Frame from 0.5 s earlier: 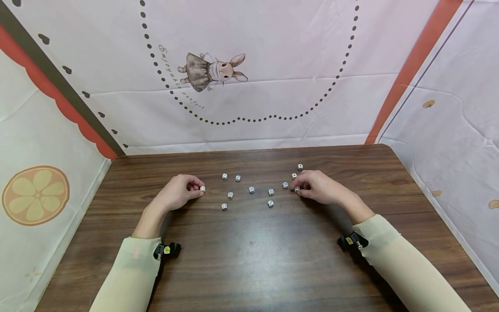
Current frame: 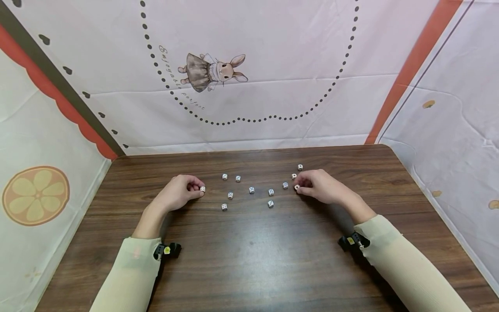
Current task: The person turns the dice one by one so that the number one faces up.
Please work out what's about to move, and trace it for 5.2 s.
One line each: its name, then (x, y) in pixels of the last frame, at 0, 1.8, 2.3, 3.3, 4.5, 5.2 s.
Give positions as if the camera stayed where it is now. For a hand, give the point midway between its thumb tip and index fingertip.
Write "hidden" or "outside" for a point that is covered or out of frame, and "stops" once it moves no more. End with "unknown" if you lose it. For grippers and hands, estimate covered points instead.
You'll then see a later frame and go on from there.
right hand: (293, 189) (299, 180) (292, 181) (280, 187) (277, 187) (275, 187)

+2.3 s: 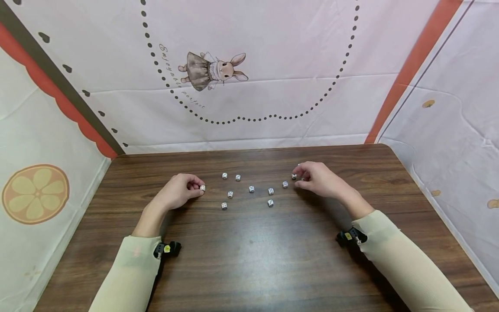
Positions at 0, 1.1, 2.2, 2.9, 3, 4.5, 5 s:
right hand: (292, 180) (280, 186) (277, 187) stops

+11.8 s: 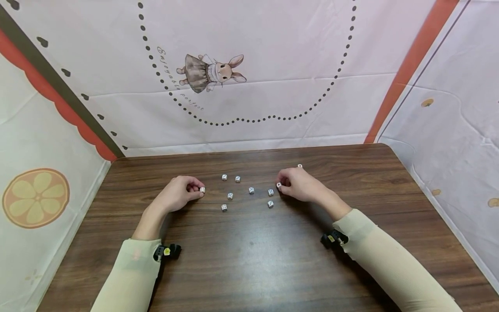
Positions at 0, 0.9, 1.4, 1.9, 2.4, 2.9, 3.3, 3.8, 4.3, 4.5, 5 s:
right hand: (276, 186) (277, 187) (278, 186) (278, 188) (272, 200) (266, 205) (263, 207) (264, 205) (267, 206) stops

